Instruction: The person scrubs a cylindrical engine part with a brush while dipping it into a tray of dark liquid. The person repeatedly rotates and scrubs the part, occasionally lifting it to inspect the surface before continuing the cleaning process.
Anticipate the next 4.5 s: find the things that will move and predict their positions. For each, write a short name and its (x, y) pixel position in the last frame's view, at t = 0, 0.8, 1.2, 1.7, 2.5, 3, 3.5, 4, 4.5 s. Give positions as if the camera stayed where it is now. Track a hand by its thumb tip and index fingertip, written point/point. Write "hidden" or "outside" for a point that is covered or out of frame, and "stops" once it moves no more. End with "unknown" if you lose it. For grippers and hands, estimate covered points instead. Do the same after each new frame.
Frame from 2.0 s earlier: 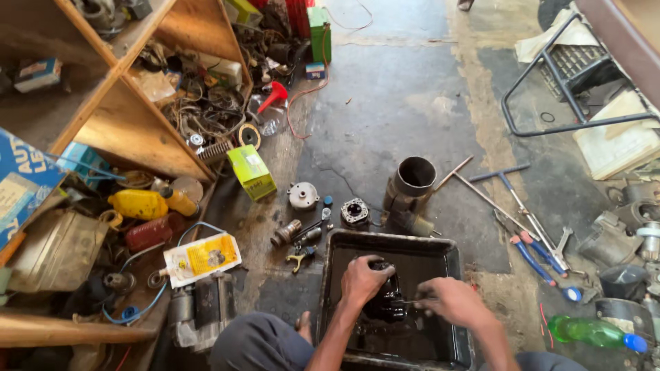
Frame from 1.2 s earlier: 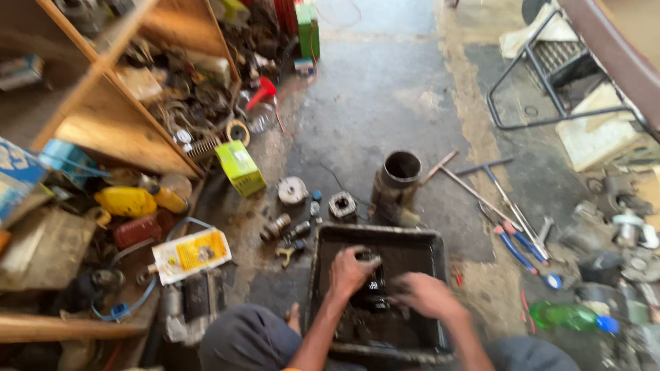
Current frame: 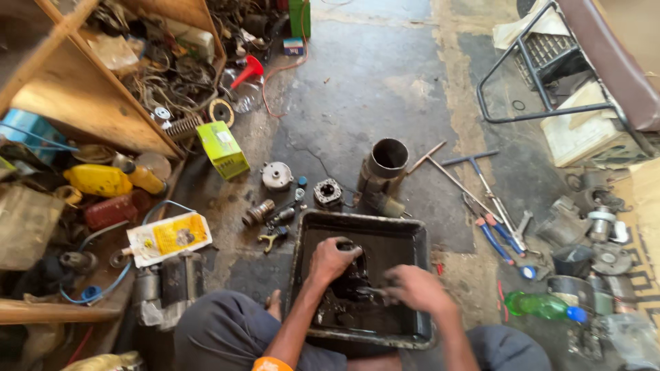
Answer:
small scrubbing brush: (375, 292) (375, 289) (365, 286) (365, 284) (367, 290) (364, 290) (357, 288) (359, 285) (355, 289)

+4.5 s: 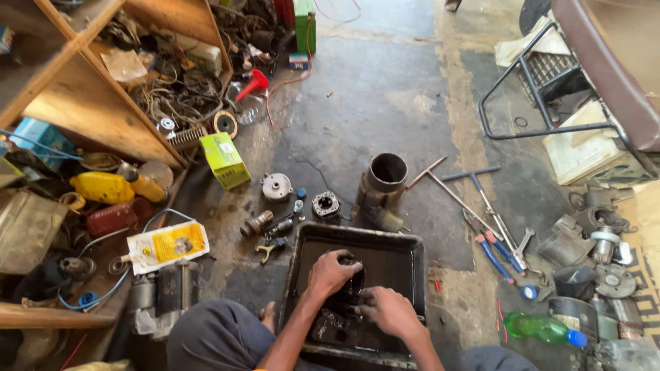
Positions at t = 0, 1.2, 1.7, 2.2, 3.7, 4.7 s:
small scrubbing brush: (356, 308) (375, 309) (394, 297) (388, 301) (377, 315) (379, 292)
left hand: (360, 267)/(348, 259) (356, 259)/(334, 255) (356, 283)/(340, 249) (342, 304)/(359, 253) (347, 312)/(354, 263) (359, 309)/(353, 259)
right hand: (370, 311)/(377, 297) (383, 314)/(389, 305) (402, 310)/(404, 295) (400, 313)/(392, 295) (386, 327)/(378, 312) (389, 311)/(386, 296)

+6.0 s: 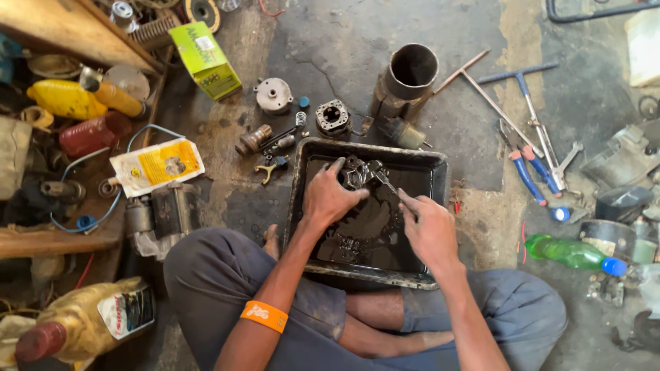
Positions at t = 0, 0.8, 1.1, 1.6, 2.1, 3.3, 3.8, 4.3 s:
black cylindrical engine housing: (357, 175) (361, 168) (362, 182) (363, 199) (355, 197) (356, 197) (361, 193) (363, 190)
small scrubbing brush: (392, 189) (390, 200) (382, 211) (385, 214) (375, 205) (374, 204) (377, 202) (378, 199)
left hand: (365, 194)/(339, 157) (357, 191)/(352, 142) (346, 193)/(363, 151) (364, 215)/(362, 168) (360, 211)/(358, 166) (359, 211)/(357, 166) (364, 206)/(361, 163) (359, 203)/(365, 164)
right hand: (401, 207)/(399, 190) (398, 209)/(393, 198) (394, 215)/(388, 203) (390, 218)/(386, 201) (384, 220)/(379, 201) (380, 221)/(380, 201) (385, 218)/(385, 198) (387, 217)/(386, 199)

